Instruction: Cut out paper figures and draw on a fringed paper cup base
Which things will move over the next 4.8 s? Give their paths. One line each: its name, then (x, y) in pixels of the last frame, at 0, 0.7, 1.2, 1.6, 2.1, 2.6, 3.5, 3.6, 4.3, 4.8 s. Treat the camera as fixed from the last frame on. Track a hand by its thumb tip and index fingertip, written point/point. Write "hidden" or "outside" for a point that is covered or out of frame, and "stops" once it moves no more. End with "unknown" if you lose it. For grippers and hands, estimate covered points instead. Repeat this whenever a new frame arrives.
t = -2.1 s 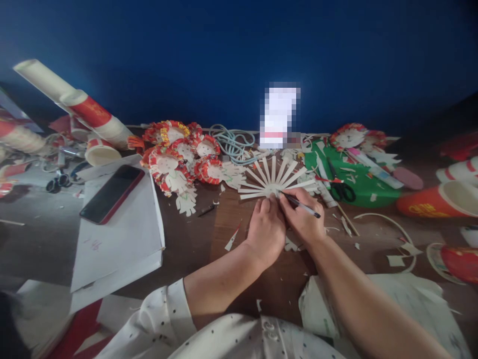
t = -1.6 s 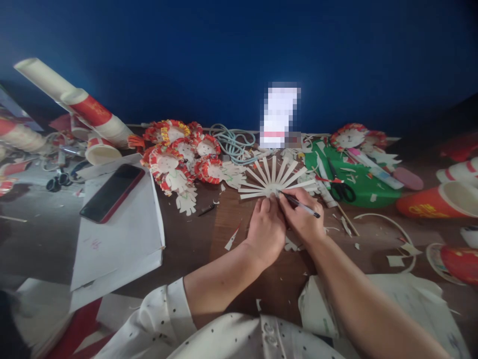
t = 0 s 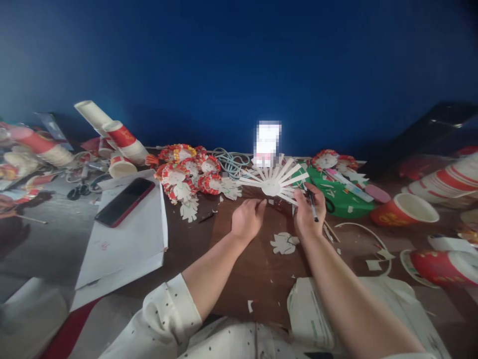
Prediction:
white fringed paper cup base: (272, 185) (256, 187) (254, 183) (269, 184) (276, 187) (274, 187) (272, 191) (270, 191) (263, 196) (263, 197)
black ballpoint pen: (311, 204) (305, 208) (306, 208) (300, 203) (303, 210) (301, 212) (297, 210) (294, 210) (288, 208) (297, 218)
left hand: (264, 201)/(263, 205) (258, 189)/(255, 195) (256, 187)/(252, 192) (271, 189)/(269, 192) (274, 189)/(271, 196) (271, 189)/(268, 196) (269, 192)/(266, 197) (268, 194)/(264, 197) (263, 213)/(270, 209) (264, 220)/(269, 216)
right hand: (297, 190)/(305, 184) (295, 191)/(300, 183) (302, 193)/(300, 182) (286, 191)/(292, 186) (282, 193)/(284, 194) (280, 194)/(282, 201) (281, 195)/(284, 194) (281, 194)/(287, 192) (278, 199)/(285, 191) (289, 200)/(290, 183)

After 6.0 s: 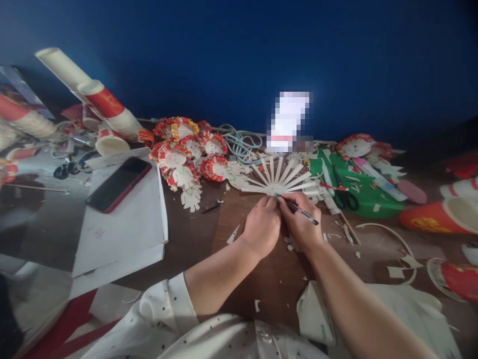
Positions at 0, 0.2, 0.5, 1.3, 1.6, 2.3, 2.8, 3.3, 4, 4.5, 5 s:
black ballpoint pen: (300, 210) (299, 211) (299, 210) (299, 210) (298, 210) (298, 210) (299, 210) (299, 210) (310, 213) (303, 212) (300, 212)

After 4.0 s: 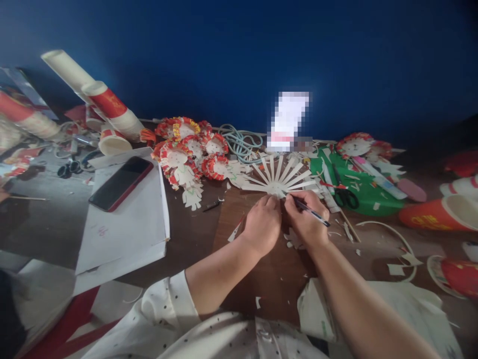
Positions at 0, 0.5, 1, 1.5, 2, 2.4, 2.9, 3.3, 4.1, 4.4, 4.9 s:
black ballpoint pen: (310, 210) (303, 210) stops

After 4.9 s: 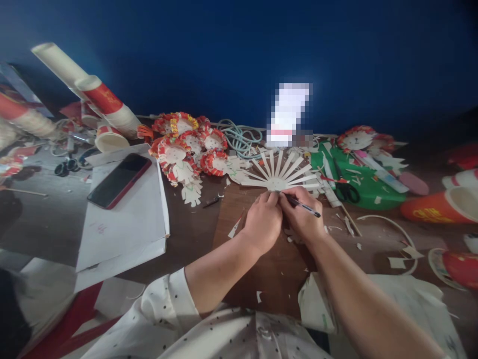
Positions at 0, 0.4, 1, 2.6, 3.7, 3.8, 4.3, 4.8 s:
white fringed paper cup base: (276, 182) (276, 182) (276, 182) (284, 174) (286, 175) (284, 175) (276, 151) (277, 152)
black ballpoint pen: (302, 204) (302, 205) (302, 204) (336, 197) (335, 199) (331, 198) (319, 187) (302, 179)
left hand: (280, 210)/(281, 203) (280, 210)/(281, 203) (280, 211)/(281, 203) (274, 185)/(274, 188) (281, 181)/(277, 182) (278, 178)/(273, 181) (272, 159)/(272, 163) (271, 158)/(272, 163)
right hand: (280, 195)/(281, 193) (281, 195)/(281, 193) (281, 194)/(282, 193) (313, 176)/(324, 173) (311, 182)/(310, 177) (310, 182)/(311, 178) (322, 191)/(323, 167) (312, 173)/(299, 164)

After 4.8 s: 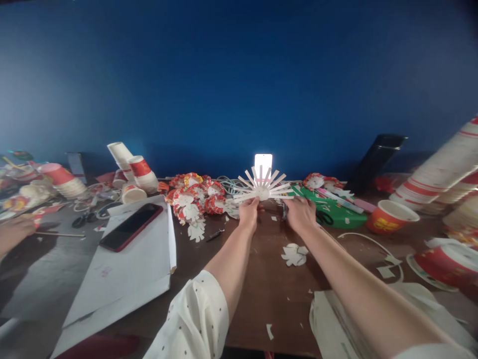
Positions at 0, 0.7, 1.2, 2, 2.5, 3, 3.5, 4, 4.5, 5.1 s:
white fringed paper cup base: (261, 190) (261, 189) (263, 190) (263, 191) (265, 191) (263, 190) (264, 196) (267, 203) stops
white paper figure cutout: (294, 254) (294, 254) (294, 254) (294, 254) (294, 254) (294, 254) (294, 254) (294, 255) (270, 216) (274, 217)
white glue pen: (310, 218) (310, 218) (310, 218) (310, 218) (310, 218) (311, 192) (311, 195) (312, 196) (299, 203) (300, 202)
left hand: (258, 196)/(259, 199) (260, 194)/(258, 197) (260, 195)/(260, 199) (261, 194)/(260, 199) (261, 195)/(262, 198) (260, 195)/(261, 199) (264, 200)/(266, 206) (303, 254)/(292, 240) (270, 211)/(267, 209) (276, 212)/(276, 211)
right hand: (290, 204)/(280, 199) (333, 189)/(327, 187) (325, 198)/(321, 198) (322, 213)/(323, 217) (304, 215)/(310, 216) (310, 193)/(313, 184) (309, 199)/(311, 189) (311, 200)/(311, 191) (295, 201)/(299, 198) (294, 199)/(294, 199)

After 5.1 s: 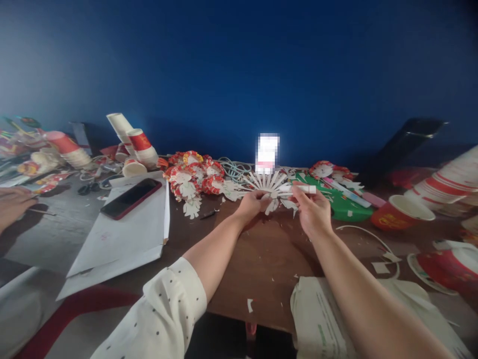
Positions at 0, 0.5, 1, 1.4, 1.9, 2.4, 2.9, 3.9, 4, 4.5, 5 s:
white glue pen: (300, 189) (296, 191) (294, 192) (293, 192) (292, 193) (293, 193) (292, 193) (293, 193) (292, 194) (302, 190) (290, 194)
right hand: (294, 185)/(294, 186) (288, 188)/(288, 188) (286, 191)/(287, 189) (284, 192)/(286, 190) (283, 193)/(285, 191) (286, 192)/(287, 190) (284, 193)/(285, 191) (286, 191)/(286, 193) (286, 191)/(286, 193) (295, 187)/(295, 189) (282, 193)/(283, 193)

